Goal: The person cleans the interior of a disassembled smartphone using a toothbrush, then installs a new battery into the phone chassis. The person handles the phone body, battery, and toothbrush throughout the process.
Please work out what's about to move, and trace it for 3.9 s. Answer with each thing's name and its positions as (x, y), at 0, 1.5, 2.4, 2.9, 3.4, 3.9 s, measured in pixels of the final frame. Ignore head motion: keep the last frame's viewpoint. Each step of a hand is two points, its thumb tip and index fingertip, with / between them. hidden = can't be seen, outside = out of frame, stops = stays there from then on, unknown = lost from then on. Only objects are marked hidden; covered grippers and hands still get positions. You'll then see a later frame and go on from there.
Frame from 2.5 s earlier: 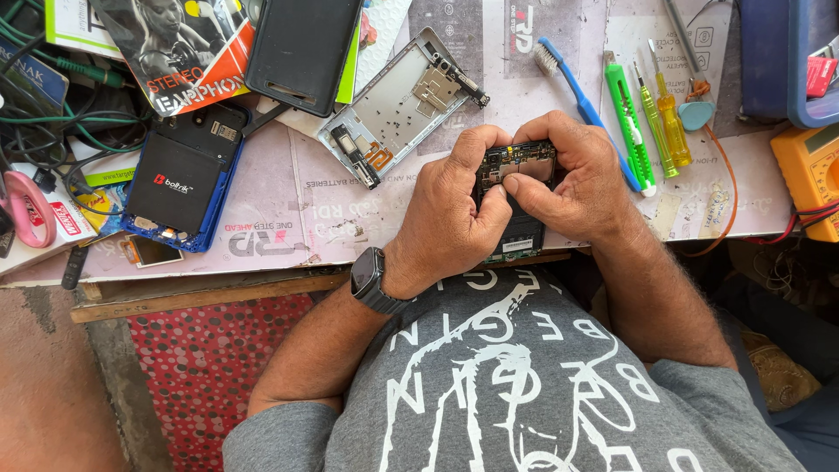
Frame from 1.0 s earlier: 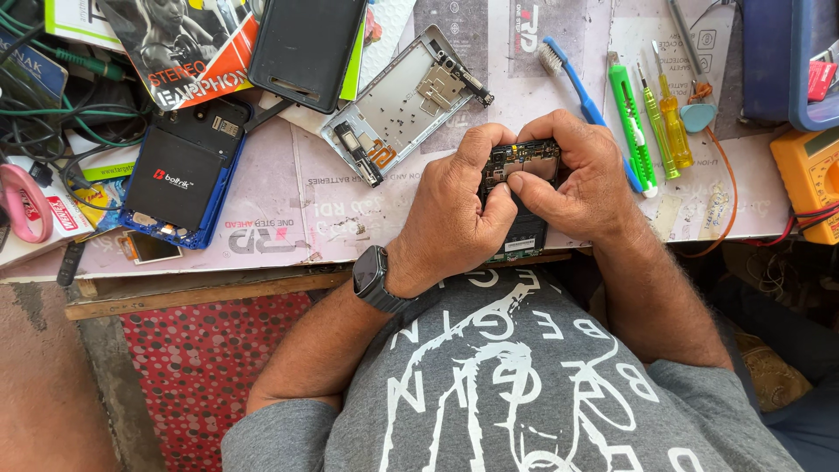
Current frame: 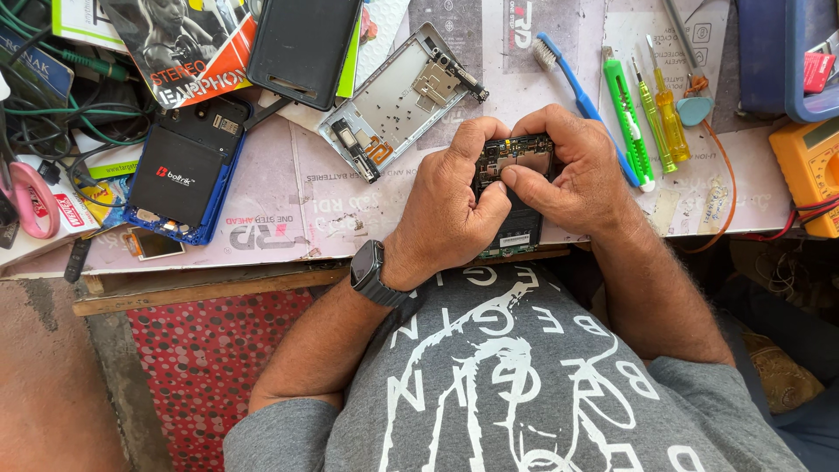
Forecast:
black smartphone with exposed circuit board: (513, 195) (507, 190) (503, 188) (516, 167) (517, 169) (518, 176)
left hand: (492, 183)/(502, 129) (492, 176)/(497, 126) (487, 176)/(487, 124) (501, 177)/(496, 119) (497, 180)/(499, 127) (500, 164)/(503, 125)
right hand: (509, 173)/(518, 142) (505, 170)/(515, 143) (507, 168)/(514, 143) (525, 143)/(538, 117) (528, 149)/(534, 118) (520, 148)/(531, 119)

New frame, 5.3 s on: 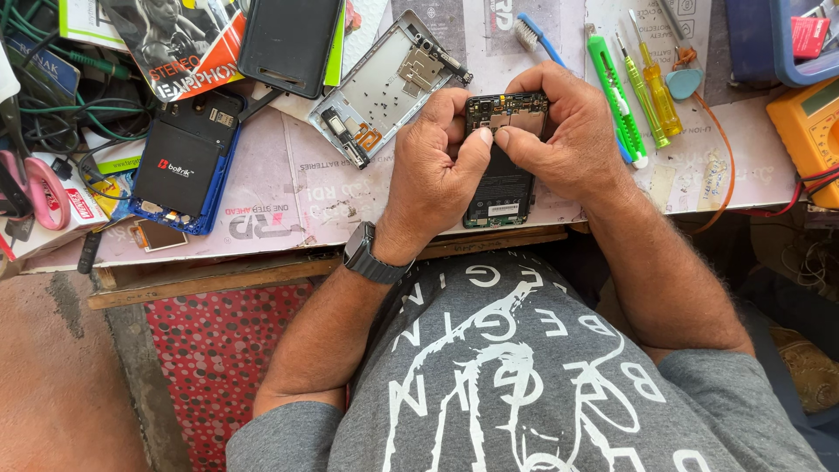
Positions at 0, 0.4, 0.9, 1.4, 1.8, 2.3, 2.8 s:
black smartphone with exposed circuit board: (502, 160) (500, 159) (501, 160) (508, 137) (507, 143) (490, 148) (485, 159)
left hand: (485, 130)/(483, 107) (488, 132)/(480, 108) (486, 129)/(478, 110) (497, 143)/(490, 77) (496, 145)/(495, 95) (476, 117)/(485, 108) (490, 125)/(496, 111)
right hand: (505, 135)/(510, 102) (505, 136)/(509, 103) (505, 134)/(510, 104) (529, 103)/(523, 57) (497, 111)/(509, 73) (528, 116)/(520, 71) (506, 123)/(508, 87)

